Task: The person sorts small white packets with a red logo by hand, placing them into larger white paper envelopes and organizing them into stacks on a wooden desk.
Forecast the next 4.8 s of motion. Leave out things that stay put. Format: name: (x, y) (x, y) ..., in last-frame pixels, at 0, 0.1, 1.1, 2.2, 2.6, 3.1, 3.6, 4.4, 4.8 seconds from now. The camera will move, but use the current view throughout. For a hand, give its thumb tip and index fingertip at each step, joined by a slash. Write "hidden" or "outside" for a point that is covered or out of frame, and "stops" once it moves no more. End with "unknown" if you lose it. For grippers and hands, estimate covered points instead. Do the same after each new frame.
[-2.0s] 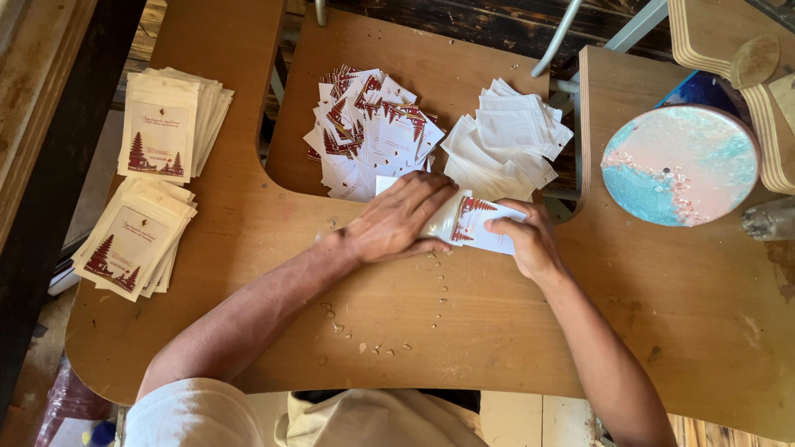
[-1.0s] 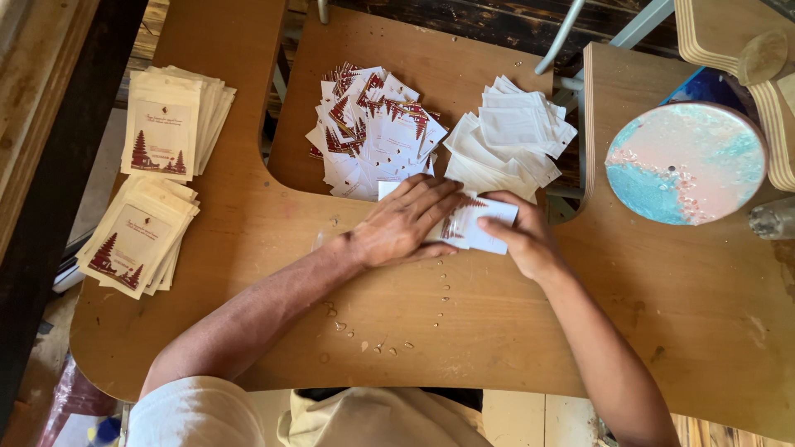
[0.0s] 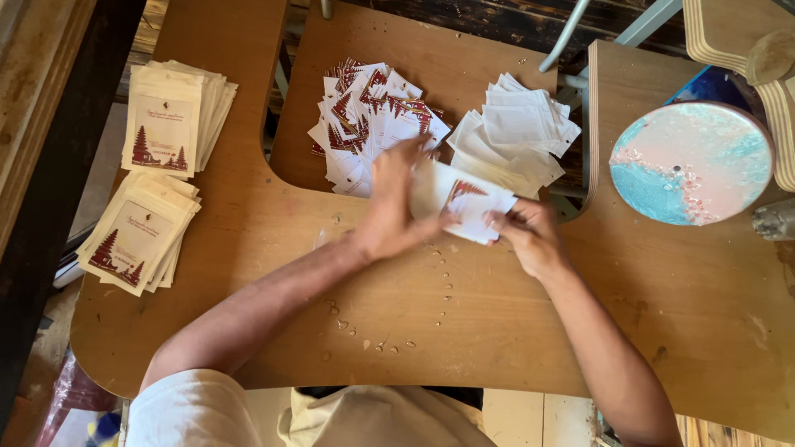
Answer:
white card with red temple print: (476, 210) (478, 204) (466, 217) (464, 223) (460, 207) (451, 248) (439, 250) (141, 247) (135, 245)
white pouch with clear front: (457, 201) (462, 197) (464, 218) (468, 222) (466, 209) (454, 243) (443, 245) (143, 239) (138, 238)
left hand: (458, 231)/(441, 157) (440, 197)/(415, 138) (454, 205)/(440, 215) (446, 214)/(434, 222) (445, 205)/(439, 211) (456, 214)/(457, 211) (454, 219)/(444, 218) (142, 206)/(124, 195) (178, 186)/(143, 149)
right hand: (482, 220)/(483, 225) (489, 212)/(491, 217) (476, 225)/(486, 237) (473, 223)/(483, 228) (493, 206)/(486, 221) (476, 222)/(481, 230) (469, 231)/(481, 244) (467, 232)/(461, 232) (460, 232)/(459, 231)

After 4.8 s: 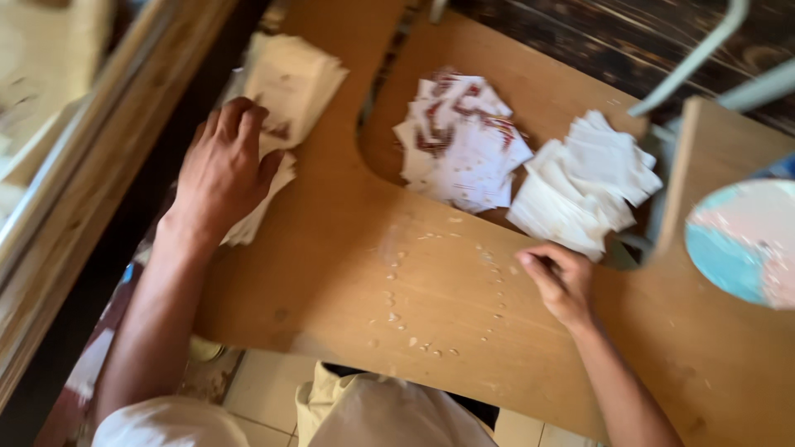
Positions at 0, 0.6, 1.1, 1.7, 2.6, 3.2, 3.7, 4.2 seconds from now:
white pouch with clear front: hidden (611, 156) (617, 159) (611, 163) (515, 224) (487, 233) stops
white card with red temple print: hidden hidden hidden hidden (490, 145) (490, 145) (483, 139) (501, 129)
left hand: (282, 153)/(266, 114) (560, 179)/(565, 153) (618, 195)/(624, 147) (586, 193)/(627, 132) (520, 258)/(552, 218) (499, 266)/(519, 228) (497, 263)/(515, 225) (498, 263)/(516, 222)
right hand: (526, 256)/(523, 254) (519, 261)/(515, 257) (523, 254)/(519, 259) (523, 255)/(516, 252) (536, 244)/(531, 238) (546, 196)/(542, 194) (470, 130)/(514, 125) (477, 155)/(523, 119)

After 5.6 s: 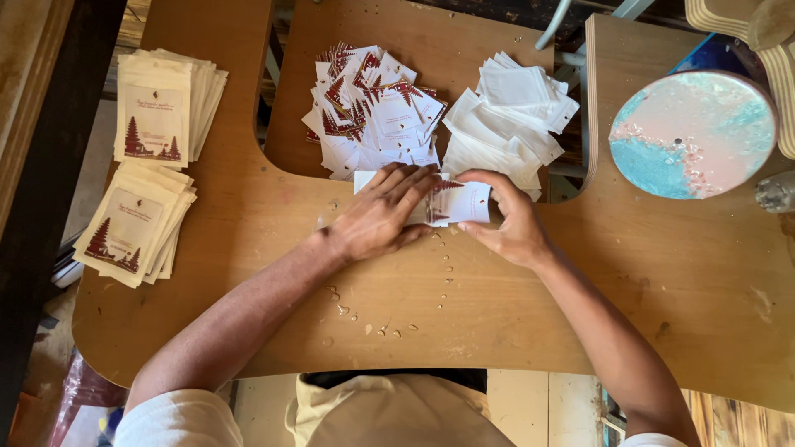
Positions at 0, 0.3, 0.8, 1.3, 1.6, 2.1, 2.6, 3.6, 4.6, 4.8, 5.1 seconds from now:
white pouch with clear front: (401, 199) (402, 200) (415, 208) (439, 201) (447, 213) (451, 223) (450, 215) (454, 212) (424, 256) (387, 247) (221, 154)
white card with red temple print: (457, 201) (454, 201) (446, 213) (455, 206) (452, 213) (448, 222) (445, 214) (450, 215) (420, 263) (383, 255) (221, 164)
left hand: (432, 227)/(437, 176) (436, 229)/(438, 179) (447, 238)/(449, 193) (420, 197)/(401, 146) (416, 213)/(414, 210) (428, 216)/(412, 227) (427, 206)/(415, 218) (424, 197)/(423, 198) (425, 230)/(422, 224) (387, 219)/(380, 217) (206, 124)/(202, 127)
right hand: (460, 227)/(465, 176) (459, 226)/(473, 162) (465, 210)/(470, 214) (465, 211)/(464, 212) (461, 216)/(476, 214) (451, 230)/(469, 228) (472, 222)/(485, 235) (486, 195)/(483, 196) (448, 239)/(455, 231) (449, 242)/(451, 234) (452, 235)/(451, 227)

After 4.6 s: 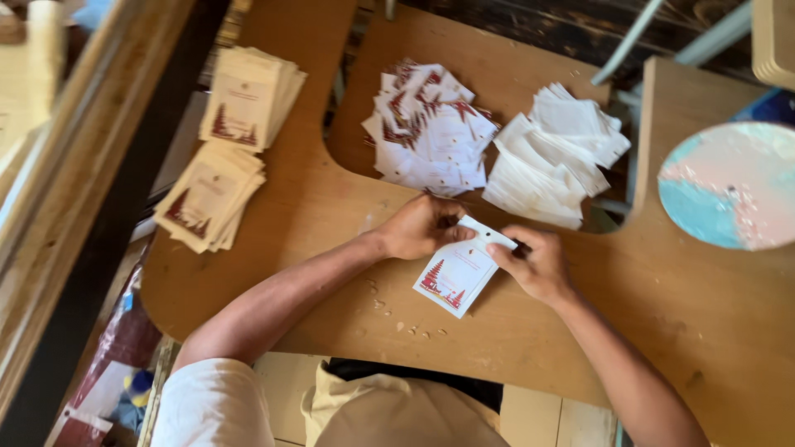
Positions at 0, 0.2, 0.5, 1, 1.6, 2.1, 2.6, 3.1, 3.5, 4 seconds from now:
white pouch with clear front: (463, 264) (432, 249) (299, 143) (245, 91) stops
white card with red temple print: (458, 271) (427, 256) (298, 151) (244, 99) (241, 105) stops
white card with red temple print: hidden hidden hidden hidden hidden (451, 117) (472, 165) (497, 224) (499, 223) (510, 222)
left hand: (471, 238)/(468, 232) (437, 222)/(430, 220) (292, 115)/(287, 116) (218, 68)/(217, 32) (382, 95)/(365, 50) (466, 150)/(468, 94) (522, 216)/(539, 152) (517, 145)/(549, 133) (541, 141)/(546, 142) (516, 143)/(534, 146)
right hand: (489, 251)/(496, 245) (489, 255)/(491, 248) (491, 249)/(491, 241) (491, 245)/(490, 245) (487, 242)/(482, 239) (486, 239)/(483, 233) (553, 202)/(536, 185) (511, 222)/(507, 214) (512, 220)/(506, 213) (523, 216)/(526, 196)

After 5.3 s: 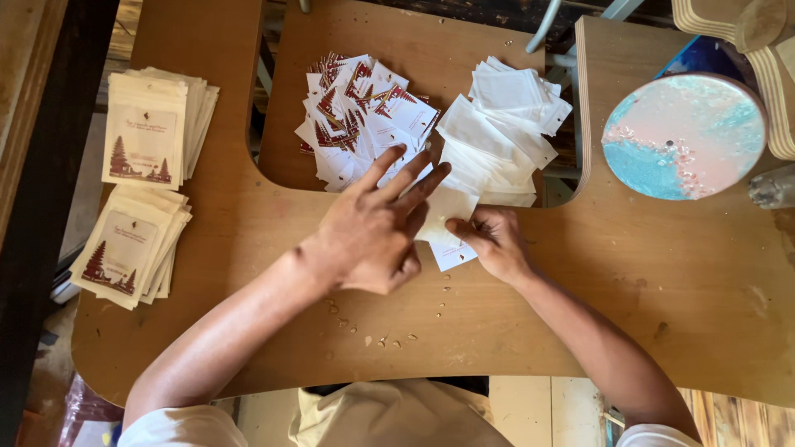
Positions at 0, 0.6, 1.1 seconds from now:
white pouch with clear front: (442, 211) (431, 218) (425, 214)
left hand: (407, 247)/(424, 209) (435, 255)/(454, 193) (439, 248)/(439, 190)

